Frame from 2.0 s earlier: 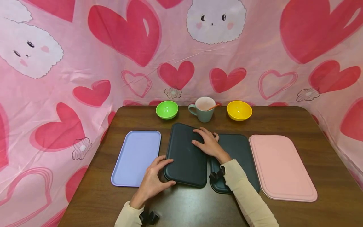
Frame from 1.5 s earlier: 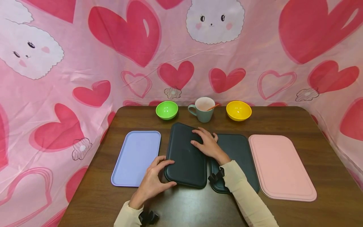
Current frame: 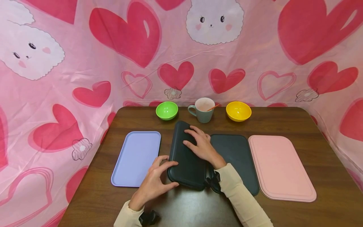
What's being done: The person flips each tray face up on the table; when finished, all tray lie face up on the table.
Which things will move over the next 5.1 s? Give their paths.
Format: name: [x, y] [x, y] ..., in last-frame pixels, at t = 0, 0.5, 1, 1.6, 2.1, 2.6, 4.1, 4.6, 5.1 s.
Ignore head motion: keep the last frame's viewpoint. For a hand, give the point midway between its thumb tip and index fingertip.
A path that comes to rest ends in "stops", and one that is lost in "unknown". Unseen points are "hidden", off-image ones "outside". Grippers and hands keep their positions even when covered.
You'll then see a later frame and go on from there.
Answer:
dark green tray: [188, 155] [189, 155] [188, 155] [188, 155] [189, 155] [190, 155] [198, 156] [200, 156] [201, 155]
left hand: [178, 176] [179, 177] [180, 179] [181, 180] [183, 182] [188, 183] [201, 186] [206, 187] [210, 186]
right hand: [184, 137] [183, 136] [182, 136] [183, 135] [184, 135] [187, 135] [196, 139] [198, 141] [201, 142]

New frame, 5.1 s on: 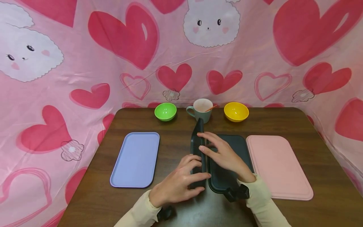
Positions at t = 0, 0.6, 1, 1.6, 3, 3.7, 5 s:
dark green tray: [199, 155] [197, 154] [197, 155] [197, 155] [199, 157] [199, 157] [187, 157]
left hand: [208, 185] [212, 186] [214, 188] [209, 183] [183, 167] [182, 164] [168, 160]
right hand: [199, 142] [202, 144] [205, 146] [208, 146] [214, 149] [215, 148] [202, 152]

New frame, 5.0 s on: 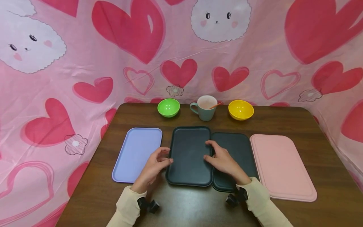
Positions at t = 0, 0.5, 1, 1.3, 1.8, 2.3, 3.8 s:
dark green tray: [191, 155] [186, 157] [185, 157] [184, 156] [183, 156] stops
right hand: [205, 150] [200, 152] stops

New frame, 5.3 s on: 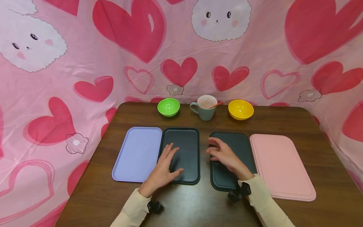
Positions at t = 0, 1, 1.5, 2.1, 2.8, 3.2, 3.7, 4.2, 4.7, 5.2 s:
left hand: [180, 160] [209, 176] [212, 177] [215, 178] [219, 179] [222, 180] [224, 180] [223, 179] [223, 174] [222, 172]
right hand: [208, 145] [229, 138] [238, 134] [243, 136] [242, 138] stops

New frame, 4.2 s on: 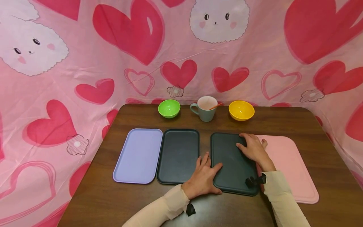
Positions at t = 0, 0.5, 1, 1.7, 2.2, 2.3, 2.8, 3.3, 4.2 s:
left hand: [224, 180] [223, 176] [222, 173] [224, 174] [225, 174] [225, 174] [225, 175] [226, 176] [227, 179]
right hand: [240, 140] [241, 138] [240, 138] [239, 137] [236, 137] [235, 138] [233, 138] [231, 138] unknown

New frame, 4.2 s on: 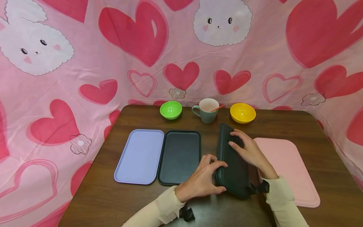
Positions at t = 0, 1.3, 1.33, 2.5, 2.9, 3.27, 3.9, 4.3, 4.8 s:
dark green tray: [233, 161] [232, 161] [232, 161] [232, 158] [233, 157] [233, 156] [237, 155] [239, 155] [240, 155]
left hand: [228, 180] [230, 182] [230, 182] [235, 183] [238, 184] [240, 184] [246, 185] [251, 187] [255, 188]

